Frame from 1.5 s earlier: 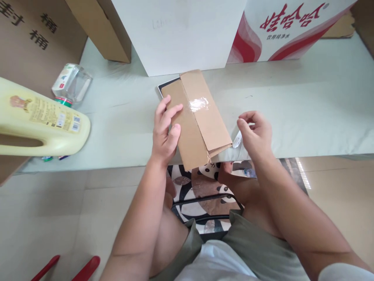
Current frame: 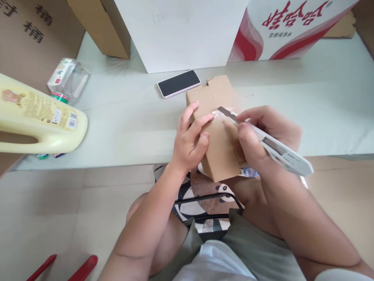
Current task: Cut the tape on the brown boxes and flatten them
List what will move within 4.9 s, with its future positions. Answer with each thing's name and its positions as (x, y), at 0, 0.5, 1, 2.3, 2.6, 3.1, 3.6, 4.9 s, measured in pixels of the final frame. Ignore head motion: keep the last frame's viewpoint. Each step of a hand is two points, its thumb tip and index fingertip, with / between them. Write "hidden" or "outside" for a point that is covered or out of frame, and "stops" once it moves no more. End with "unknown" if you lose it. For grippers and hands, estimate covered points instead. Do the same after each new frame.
small brown cardboard box: (217, 129) (216, 127) (216, 127) (197, 103) (193, 103) (206, 108) (203, 108) (203, 126)
white utility knife: (269, 143) (250, 147) (254, 149) (240, 124) (239, 118) hidden hidden hidden
left hand: (208, 135)/(213, 117) (208, 135)/(213, 117) (207, 136)/(213, 118) (165, 114)/(171, 100) (147, 109)/(160, 100) (169, 118)/(164, 102) (175, 118)/(163, 99) (168, 124)/(161, 124)
right hand: (236, 126)/(236, 127) (229, 134)/(233, 134) (232, 135)/(236, 136) (240, 128)/(237, 114) (234, 136)/(225, 126) (226, 137)/(229, 126) (226, 134)/(235, 124) (268, 117)/(258, 124)

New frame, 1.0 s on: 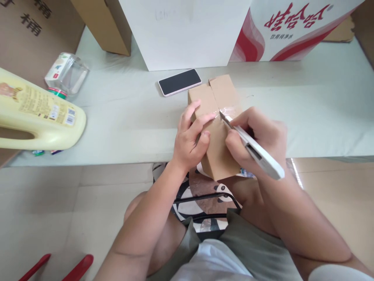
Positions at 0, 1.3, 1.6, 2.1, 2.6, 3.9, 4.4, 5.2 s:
small brown cardboard box: (217, 126) (198, 102) (194, 102) (206, 107) (204, 107) (204, 126) (202, 117) (213, 154)
white utility knife: (255, 148) (240, 125) (239, 119) hidden hidden hidden hidden hidden
left hand: (208, 135)/(214, 117) (166, 112)/(172, 98) (148, 107)/(161, 98) (170, 116)/(165, 100) (176, 116)/(163, 97) (169, 122)/(161, 122) (162, 110)/(159, 111) unknown
right hand: (233, 134)/(237, 135) (239, 129)/(237, 114) (234, 136)/(225, 125) (226, 137)/(229, 126) (226, 134)/(235, 124) (268, 117)/(258, 124) (277, 108)/(268, 116) (264, 119)/(245, 126)

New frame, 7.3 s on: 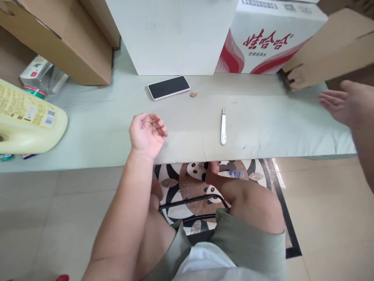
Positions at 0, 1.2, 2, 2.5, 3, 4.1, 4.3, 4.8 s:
small brown cardboard box: (61, 41) outside (122, 130) (115, 118) (144, 125) (162, 128) (185, 131) (214, 144)
left hand: (146, 111)/(154, 119) (71, 125)/(71, 131) (38, 119)/(52, 109) (96, 115)/(89, 107) (100, 109)/(115, 114) (128, 116)/(130, 114) (131, 118)/(128, 116) (155, 112)/(150, 110)

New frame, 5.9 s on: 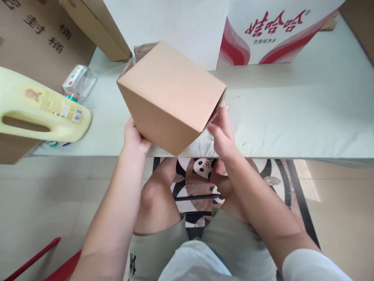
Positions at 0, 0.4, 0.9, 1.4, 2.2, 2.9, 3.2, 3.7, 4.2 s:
small brown cardboard box: (171, 95) (184, 96) (189, 110) (186, 108) (187, 108) (187, 108) (186, 109) (185, 107) (181, 99)
white utility knife: (223, 116) (223, 116) (223, 116) (223, 117) (246, 139) (219, 157) (212, 154) (256, 127) (227, 117)
right hand: (208, 121)/(208, 93) (211, 115)/(205, 101) (207, 117)/(202, 103) (216, 118)/(216, 116) (230, 133)/(239, 138) (209, 149)/(199, 141) (206, 148)/(197, 142) (222, 136)/(225, 119) (223, 134)/(223, 117)

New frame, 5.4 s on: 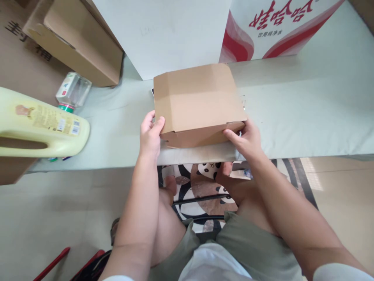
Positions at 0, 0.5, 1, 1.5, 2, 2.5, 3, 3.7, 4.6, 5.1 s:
small brown cardboard box: (199, 105) (197, 119) (190, 117) (190, 123) (184, 117) (309, 90) outside hidden hidden hidden
small brown cardboard box: (77, 43) (77, 43) (77, 43) (77, 43) (77, 43) (77, 43) (77, 43) (77, 43) (66, 40) (169, 134)
right hand: (223, 129)/(229, 118) (257, 122)/(251, 130) (245, 122)/(243, 131) (243, 119)/(246, 123) (233, 125)/(233, 127) (321, 139)/(331, 143) (354, 73)/(371, 68) (218, 87)/(217, 80) (70, 66)/(72, 72) (191, 136)/(199, 146)

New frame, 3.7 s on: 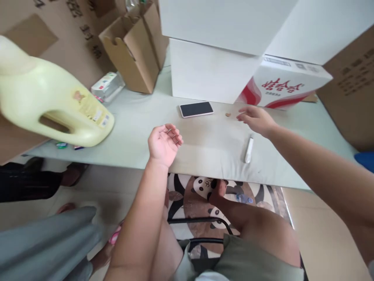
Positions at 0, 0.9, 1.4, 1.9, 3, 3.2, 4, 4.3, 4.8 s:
small brown cardboard box: (130, 56) (133, 54) (203, 146) (215, 146) (210, 151) (201, 137) (219, 120) (226, 128) (220, 129)
left hand: (164, 125)/(170, 128) (141, 124)/(146, 124) (139, 123)/(147, 115) (185, 121)/(186, 128) (188, 126)/(196, 123) (171, 119)/(176, 116) (197, 129)/(201, 138) (209, 143)/(207, 150) (217, 144)/(220, 130)
right hand: (238, 118)/(238, 113) (135, 74)/(134, 78) (239, 150)/(241, 159) (245, 151)/(251, 139) (264, 153)/(259, 141) (245, 160)/(245, 142) (242, 145)/(244, 130) (246, 148)/(247, 131) (236, 149)/(236, 133)

